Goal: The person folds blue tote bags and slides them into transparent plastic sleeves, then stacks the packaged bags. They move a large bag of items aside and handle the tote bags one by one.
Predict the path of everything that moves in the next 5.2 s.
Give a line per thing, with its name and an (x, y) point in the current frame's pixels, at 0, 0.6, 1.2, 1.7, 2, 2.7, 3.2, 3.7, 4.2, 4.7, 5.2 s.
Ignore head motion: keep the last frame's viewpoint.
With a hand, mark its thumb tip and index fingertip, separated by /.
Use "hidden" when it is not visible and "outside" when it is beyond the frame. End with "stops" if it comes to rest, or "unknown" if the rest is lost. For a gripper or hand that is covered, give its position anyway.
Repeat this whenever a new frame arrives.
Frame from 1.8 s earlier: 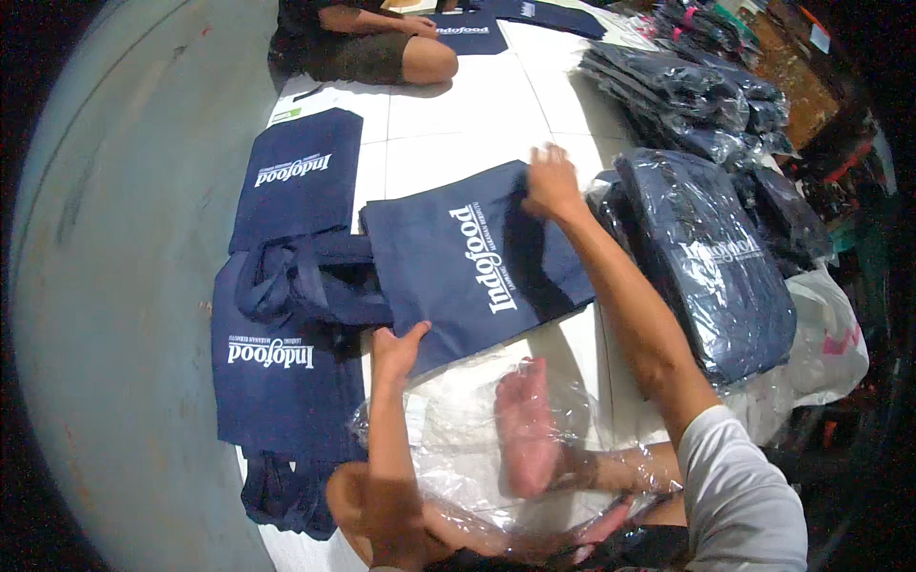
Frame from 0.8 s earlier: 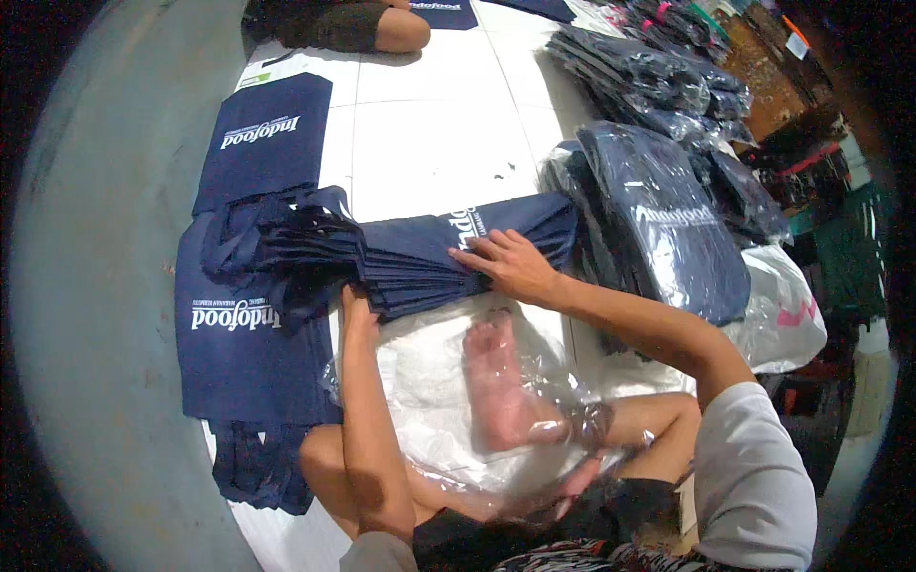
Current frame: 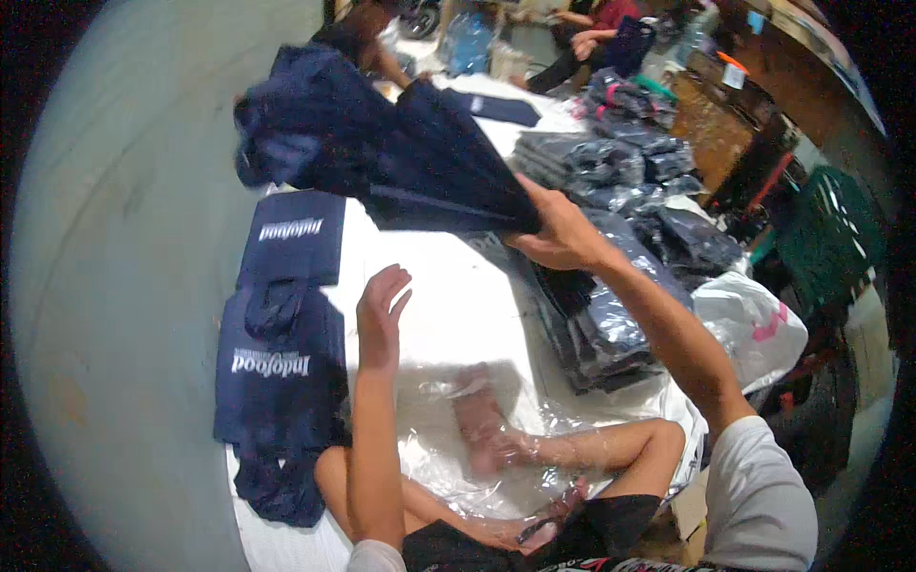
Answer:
bundle of navy Indofood tote bags: (408, 157) (654, 468) outside (693, 537) (679, 535) (616, 527) (512, 461) (504, 458) (589, 383) (607, 426) (557, 474)
clear plastic sleeve: (479, 443) (479, 443) (479, 443) (470, 455) (499, 452) (501, 450) (466, 442) (470, 441) (552, 332) (580, 395) (550, 465)
left hand: (373, 278)/(398, 266) (607, 430)/(593, 402) (635, 571)/(630, 557) (543, 513)/(533, 502) (534, 509)/(534, 497) (545, 504)/(550, 487) (569, 503)/(573, 480) (572, 521)/(578, 499) (416, 367)/(426, 341) (490, 398)/(507, 380) (528, 454)/(543, 445)
right hand: (513, 242)/(504, 199) (698, 538)/(703, 494) outside (764, 565)/(761, 523) outside/(739, 528) (634, 562)/(646, 524) (552, 516)/(567, 480) (537, 510)/(558, 459) (609, 475)/(641, 415) (647, 472)/(668, 415) (593, 502)/(590, 466)

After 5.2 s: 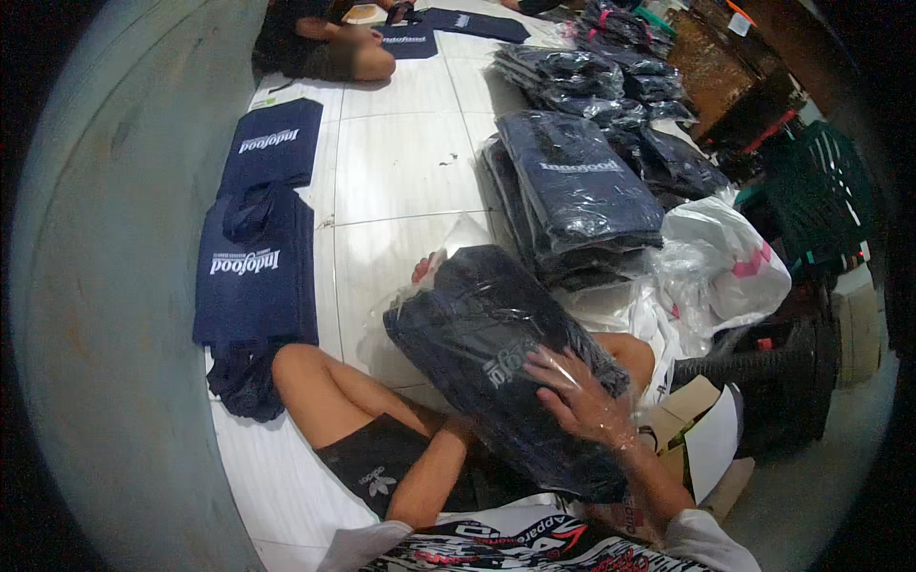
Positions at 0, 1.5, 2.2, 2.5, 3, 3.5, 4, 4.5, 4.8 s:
bundle of navy Indofood tote bags: (508, 369) (504, 365) (474, 349) (476, 346) (503, 373) (448, 220) (544, 270) (511, 321) (506, 321)
clear plastic sleeve: (501, 357) (488, 357) (493, 344) (515, 354) (576, 398) (427, 210) (602, 287) (572, 308) (575, 304)
left hand: (483, 348)/(501, 342) (487, 364)/(495, 352) (420, 431)/(422, 411) (479, 468)/(451, 448) (430, 477)/(427, 474) (214, 38)/(192, 55) (481, 393)/(475, 402) (526, 429)/(513, 422) (526, 391)/(526, 383)
right hand: (540, 398)/(536, 358) (460, 336)/(456, 304) (611, 398)/(618, 383) (568, 378)/(586, 364) (600, 365)/(596, 368) (632, 59)/(625, 68) (640, 233)/(634, 237) (582, 390)/(600, 383) (559, 387)/(578, 379)

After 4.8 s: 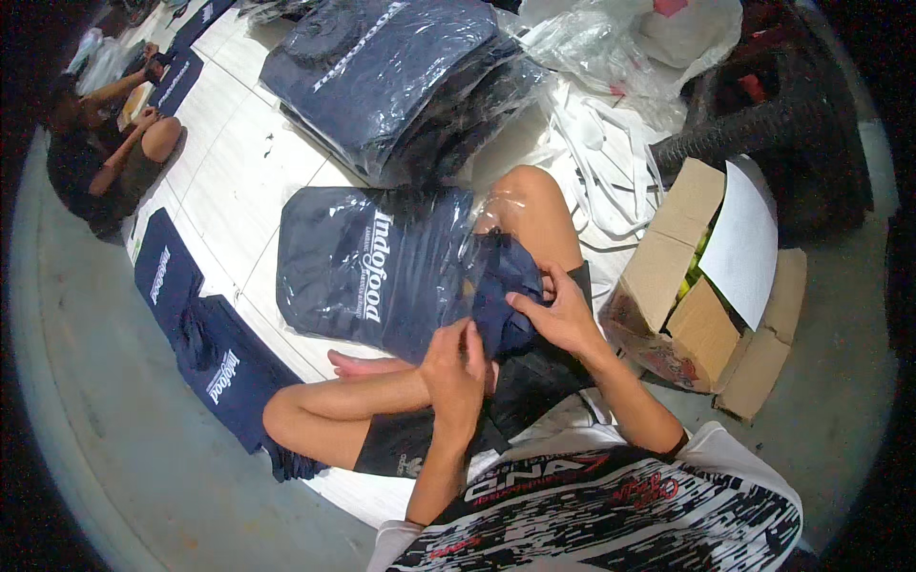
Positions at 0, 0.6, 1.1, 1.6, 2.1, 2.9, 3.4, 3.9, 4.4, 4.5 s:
bundle of navy Indofood tote bags: (401, 272) (375, 280) (372, 283) (374, 275) (375, 273) (381, 261) (383, 264) (374, 266) stops
clear plastic sleeve: (394, 272) (381, 279) (381, 282) (386, 275) (386, 273) (394, 264) (395, 266) (384, 268) stops
left hand: (469, 328)/(464, 321) (457, 318)/(453, 319) (494, 332)/(490, 326) (468, 288)/(468, 275) (496, 262)/(492, 245) (504, 259)/(511, 239) (505, 252)/(509, 232) (485, 289)/(481, 262) (466, 245)/(455, 237) (470, 245)/(461, 236)
right hand: (506, 298)/(534, 260) (421, 282)/(442, 242) (477, 245)/(434, 239) (526, 252)/(537, 230) (513, 246)/(518, 243) (532, 255)/(535, 245) (531, 258)/(532, 251) (496, 267)/(487, 257) (460, 234)/(457, 228) (469, 230)/(466, 227)

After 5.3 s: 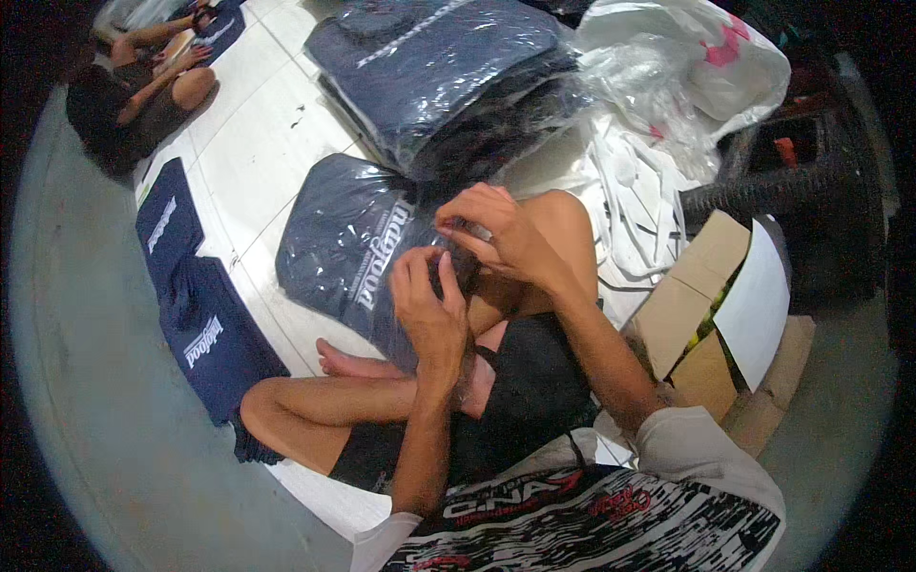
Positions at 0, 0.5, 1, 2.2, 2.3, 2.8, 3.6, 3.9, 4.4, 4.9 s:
left hand: (442, 256)/(433, 251) (451, 254)/(447, 257) (459, 254)/(455, 257) (440, 265)/(421, 243) (443, 266)/(420, 243) (446, 268)/(421, 244) (443, 258)/(443, 243) (428, 323)/(427, 314) (465, 354)/(462, 342) (439, 344)/(441, 337)
right hand: (450, 234)/(445, 215) (463, 259)/(446, 231) (470, 229)/(456, 202) (458, 235)/(462, 230) (460, 234)/(466, 231) (462, 238)/(470, 225) (486, 263)/(484, 254) (483, 325)/(481, 311) (464, 319)/(481, 308) (484, 321)/(477, 311)

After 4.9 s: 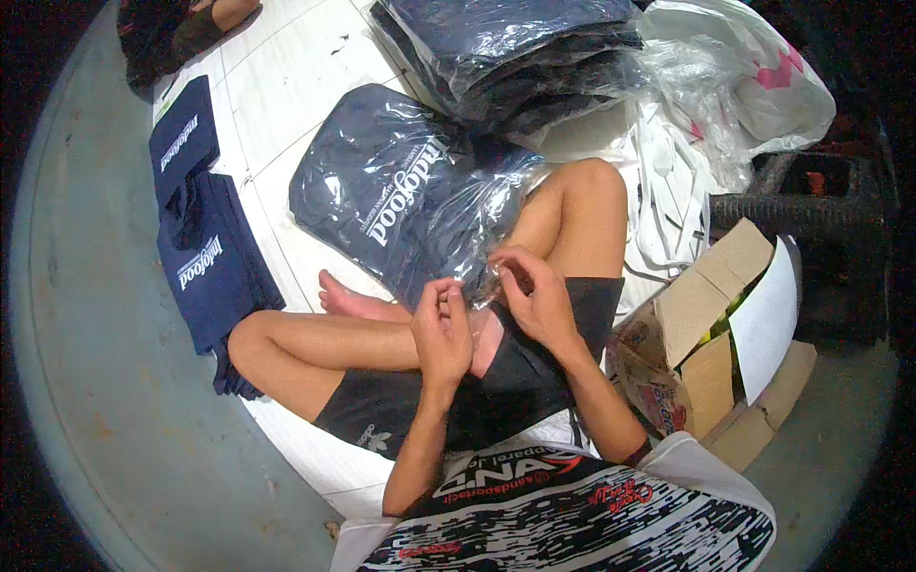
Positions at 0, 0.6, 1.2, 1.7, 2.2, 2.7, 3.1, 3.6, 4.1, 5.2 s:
left hand: (452, 289)/(454, 283) (466, 311)/(470, 293) (471, 312)/(466, 288) (481, 310)/(462, 286) (479, 306)/(466, 286) (455, 317)/(458, 304) (439, 288)/(439, 282) (431, 248)/(436, 243) (434, 241)/(437, 243) (440, 229)/(442, 212)
right hand: (503, 273)/(497, 261) (496, 294)/(497, 283) (486, 308)/(490, 298) (489, 310)/(491, 306) (491, 301)/(497, 298) (465, 303)/(465, 293) (433, 264)/(434, 252) (435, 241)/(440, 235) (438, 239)/(446, 228) (515, 262)/(534, 238)

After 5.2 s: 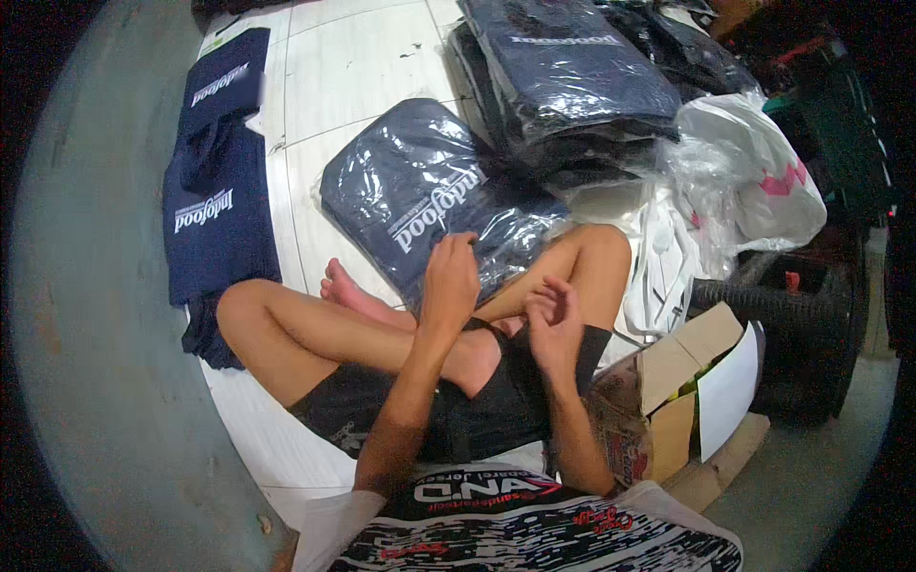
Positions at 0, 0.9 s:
bundle of navy Indofood tote bags: (437, 203) (393, 184)
clear plastic sleeve: (441, 207) (395, 189)
left hand: (467, 251)/(472, 236) (343, 323)/(342, 316)
right hand: (526, 298)/(546, 281) (427, 204)/(493, 140)

